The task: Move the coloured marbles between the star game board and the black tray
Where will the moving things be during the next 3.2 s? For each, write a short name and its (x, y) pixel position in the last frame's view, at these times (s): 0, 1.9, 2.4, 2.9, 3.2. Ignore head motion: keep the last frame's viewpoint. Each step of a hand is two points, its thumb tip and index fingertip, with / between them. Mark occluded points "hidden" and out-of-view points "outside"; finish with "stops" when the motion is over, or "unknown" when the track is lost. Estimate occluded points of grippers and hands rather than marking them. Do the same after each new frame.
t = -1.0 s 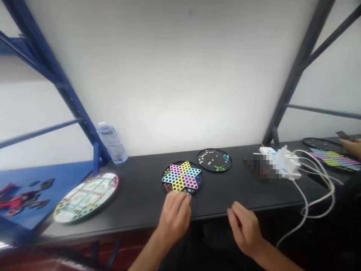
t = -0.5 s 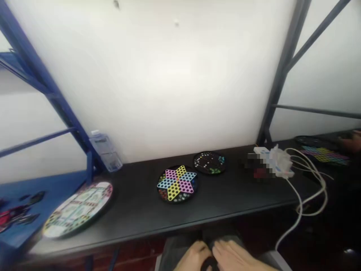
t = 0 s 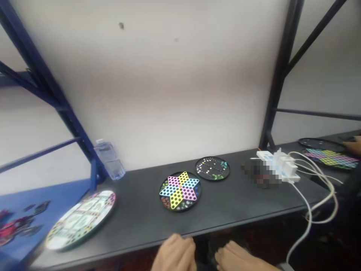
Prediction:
right hand: (219, 265)/outside (197, 184)/(200, 184) (208, 169)/(206, 172) (196, 183)/(200, 188) (198, 194)/(197, 193)

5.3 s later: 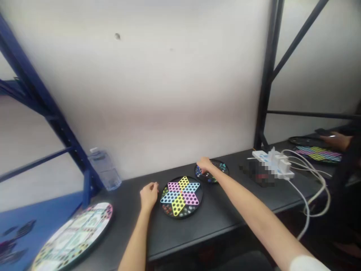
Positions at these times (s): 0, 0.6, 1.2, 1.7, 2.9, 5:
right hand: (198, 165)/(199, 167) (216, 178)/(210, 178) (211, 181)/(207, 179) (205, 178)/(203, 177) (202, 173)/(203, 173) (198, 168)/(196, 168)

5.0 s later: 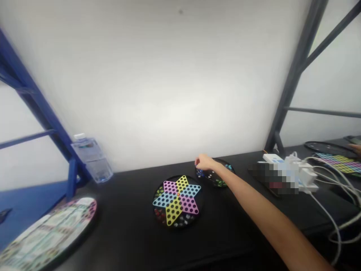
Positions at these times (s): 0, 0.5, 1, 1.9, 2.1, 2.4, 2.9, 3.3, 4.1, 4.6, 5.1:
round star game board: (178, 199) (178, 199) (178, 199) (176, 200) (176, 201) (171, 198) (171, 192) (172, 193) (175, 194) stops
right hand: (199, 167)/(196, 166) (199, 166)/(197, 166) (216, 159)/(214, 160) (195, 200)/(194, 199) (196, 203)/(196, 201) (197, 205)/(196, 204) (197, 193)/(194, 192) (195, 190)/(194, 188) (195, 185)/(197, 188) (204, 170)/(202, 171) (199, 171)/(199, 177)

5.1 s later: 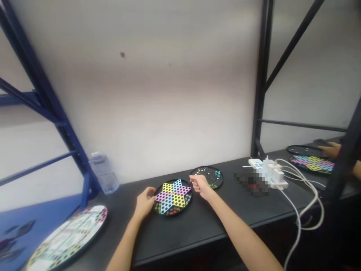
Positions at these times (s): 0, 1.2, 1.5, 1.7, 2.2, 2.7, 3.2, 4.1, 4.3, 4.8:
right hand: (191, 177)/(191, 182) (189, 180)/(191, 185) (187, 197)/(190, 197) (188, 198)/(189, 199) (198, 175)/(197, 178) (186, 192)/(192, 194) (189, 201)/(190, 201) (187, 181)/(189, 189) (183, 194)/(187, 197) (185, 198)/(186, 198)

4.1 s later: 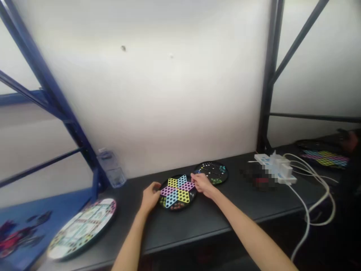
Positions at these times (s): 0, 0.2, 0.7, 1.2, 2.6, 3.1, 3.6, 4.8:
bunch of white marbles: hidden hidden hidden (200, 179) hidden (210, 171) hidden hidden
right hand: (191, 175)/(193, 183) (188, 188)/(191, 191) (190, 192)/(191, 192) (196, 172)/(198, 178) (193, 179)/(194, 182) (209, 162)/(210, 166) unknown

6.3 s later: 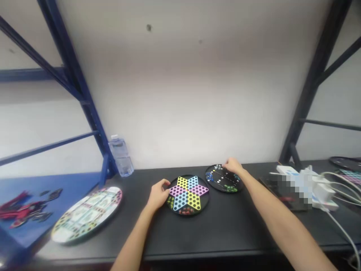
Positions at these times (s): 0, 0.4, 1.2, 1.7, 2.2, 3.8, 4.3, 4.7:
round star game board: (188, 194) (188, 194) (187, 195) (187, 195) (186, 198) (187, 202) stops
right hand: (224, 165)/(227, 166) (224, 166)/(228, 168) (218, 166)/(220, 169) (207, 196)/(206, 196) (208, 191)/(209, 191) (211, 187)/(207, 188) (205, 195)/(209, 198) (207, 203)/(208, 204)

